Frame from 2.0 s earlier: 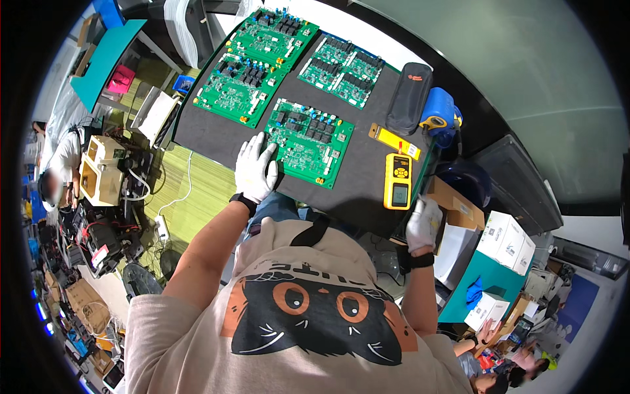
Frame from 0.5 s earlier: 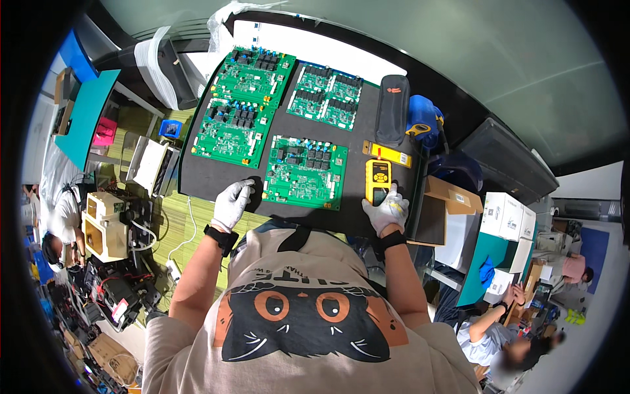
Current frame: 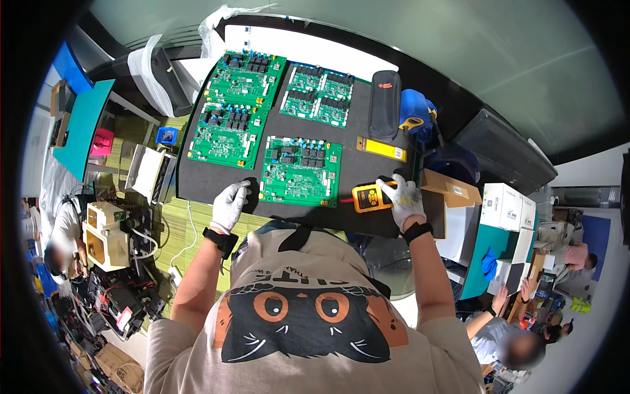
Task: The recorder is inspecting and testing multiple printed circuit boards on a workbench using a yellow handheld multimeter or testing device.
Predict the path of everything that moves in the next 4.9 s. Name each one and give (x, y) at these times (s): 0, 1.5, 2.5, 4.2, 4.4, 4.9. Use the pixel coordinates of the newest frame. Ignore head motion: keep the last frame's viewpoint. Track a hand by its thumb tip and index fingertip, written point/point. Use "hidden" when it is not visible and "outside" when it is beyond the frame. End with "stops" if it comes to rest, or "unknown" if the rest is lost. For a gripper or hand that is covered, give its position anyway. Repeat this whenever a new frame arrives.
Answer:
yellow handheld meter: (374, 197) (381, 186) stops
left hand: (244, 189)/(248, 184) (241, 188)/(245, 183) (241, 185)/(245, 182) (381, 207)/(402, 197) (370, 230)/(360, 225) (356, 251)/(348, 247)
right hand: (398, 200)/(380, 182) (370, 199)/(395, 163) (463, 171)/(465, 167) (476, 303)/(456, 316) (472, 279)/(457, 278) (366, 207)/(387, 207)

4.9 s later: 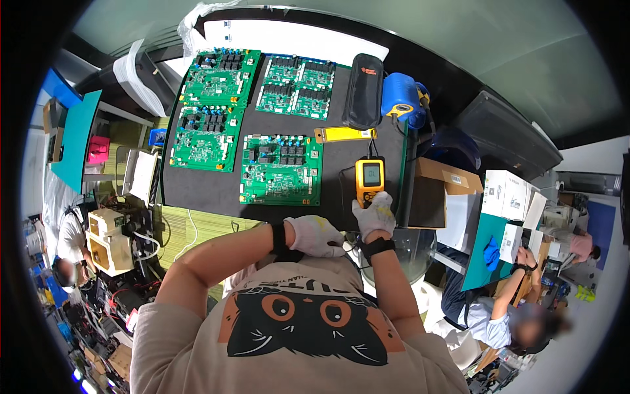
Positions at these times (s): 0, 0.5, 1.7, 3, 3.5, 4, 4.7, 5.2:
yellow handheld meter: (370, 182) (398, 178) (369, 200) stops
flat yellow blade case: (345, 134) (345, 134) (345, 134) (360, 86) (360, 89) (369, 88) stops
left hand: (341, 252)/(334, 246) (305, 239)/(306, 236) (234, 201)/(239, 192) (256, 188)/(262, 178) (243, 198)/(250, 191) (245, 203)/(251, 194) (245, 196)/(239, 172) (257, 190)/(250, 159)
right hand: (355, 202)/(378, 201) (385, 196)/(403, 197) (324, 180)/(329, 177) (368, 119)/(358, 103) (350, 113)/(365, 108) (358, 100)/(379, 102) (476, 205)/(467, 208) (512, 390)/outside

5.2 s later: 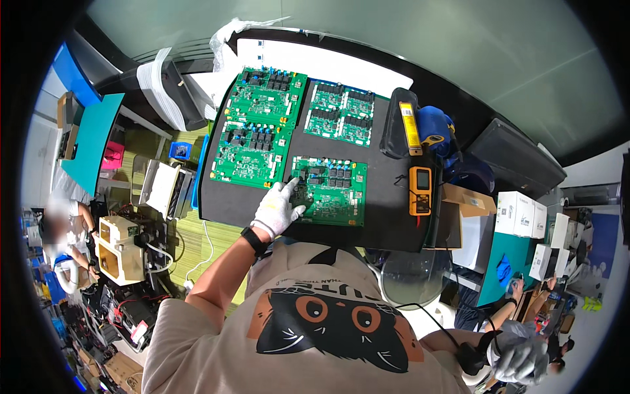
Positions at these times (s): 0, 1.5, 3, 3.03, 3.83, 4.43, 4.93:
test probe with black lead: hidden (441, 177) (412, 177) (408, 181) (316, 221) (312, 224) (342, 203)
left hand: (302, 209)/(296, 179) (330, 182)/(335, 166) (362, 153)/(366, 144) (351, 155)/(356, 145) (308, 222)/(312, 228) (308, 222)/(306, 231) (266, 195)/(273, 201)
right hand: (545, 361)/(527, 372) (438, 179)/(439, 178) (416, 176)/(406, 179) (412, 182)/(402, 184) (322, 230)/(321, 220) (315, 230)/(319, 228) (340, 207)/(345, 208)

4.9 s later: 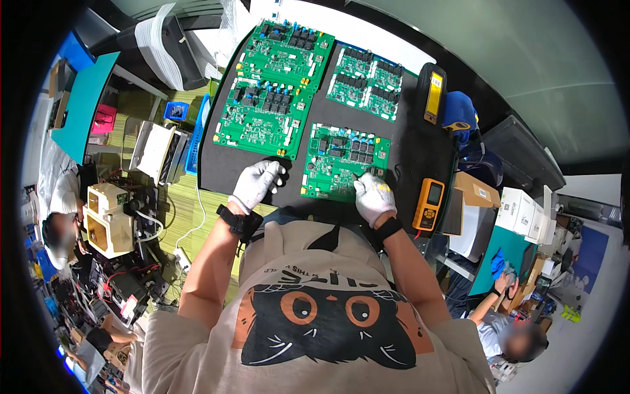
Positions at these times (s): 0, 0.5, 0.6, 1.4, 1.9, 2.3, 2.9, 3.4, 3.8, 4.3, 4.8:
test probe with black lead: (358, 178) (358, 179) (357, 180) (348, 186) (345, 186) (344, 186) (346, 176) (345, 171) stops
right hand: (357, 183)/(361, 185) (357, 184)/(362, 185) (356, 186)/(362, 187) (345, 193)/(351, 191) (343, 193)/(348, 192) (343, 192)/(348, 191) (348, 187)/(348, 184) (354, 183)/(349, 180) (356, 183)/(348, 179) (351, 184)/(348, 180) (346, 178)/(349, 177)

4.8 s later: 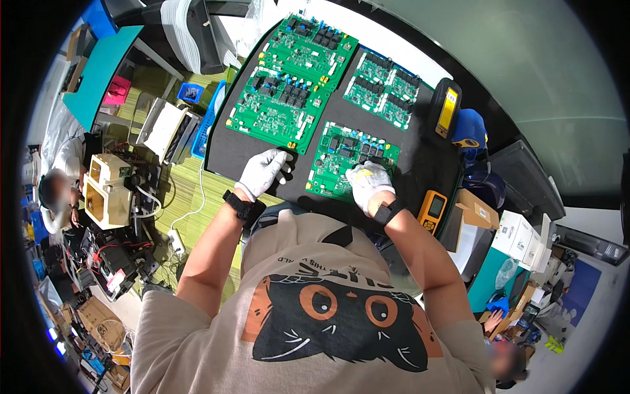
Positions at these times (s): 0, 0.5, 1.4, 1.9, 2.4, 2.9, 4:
left hand: (284, 155)/(291, 159) (284, 156)/(291, 160) (258, 204)/(256, 206) (267, 247)/(273, 233) (289, 251)/(282, 250) (279, 275)/(271, 270) (247, 244)/(250, 225)

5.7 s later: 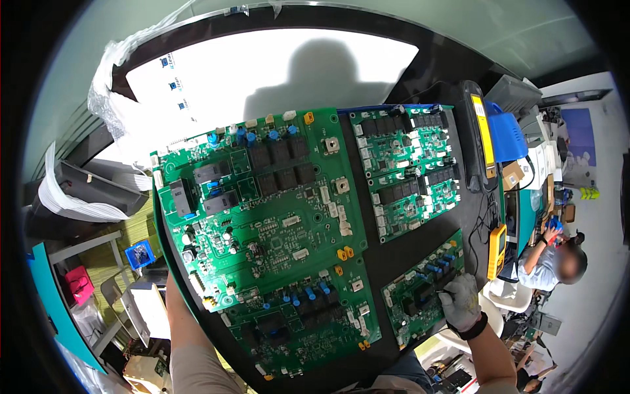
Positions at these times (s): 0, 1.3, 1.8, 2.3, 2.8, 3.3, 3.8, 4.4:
test probe with black lead: (444, 292) (469, 275) (441, 315) (459, 283) (446, 263) (444, 257) (445, 254) (423, 287)
left hand: (188, 228)/(187, 219) (291, 365)/(262, 374) (286, 359)/(262, 369) unknown
right hand: (439, 295)/(447, 289) (476, 279)/(471, 270) (454, 313)/(447, 307) (465, 288)/(456, 280) (450, 269)/(444, 261) (447, 264)/(443, 252) (449, 260)/(445, 250) (427, 293)/(423, 284)

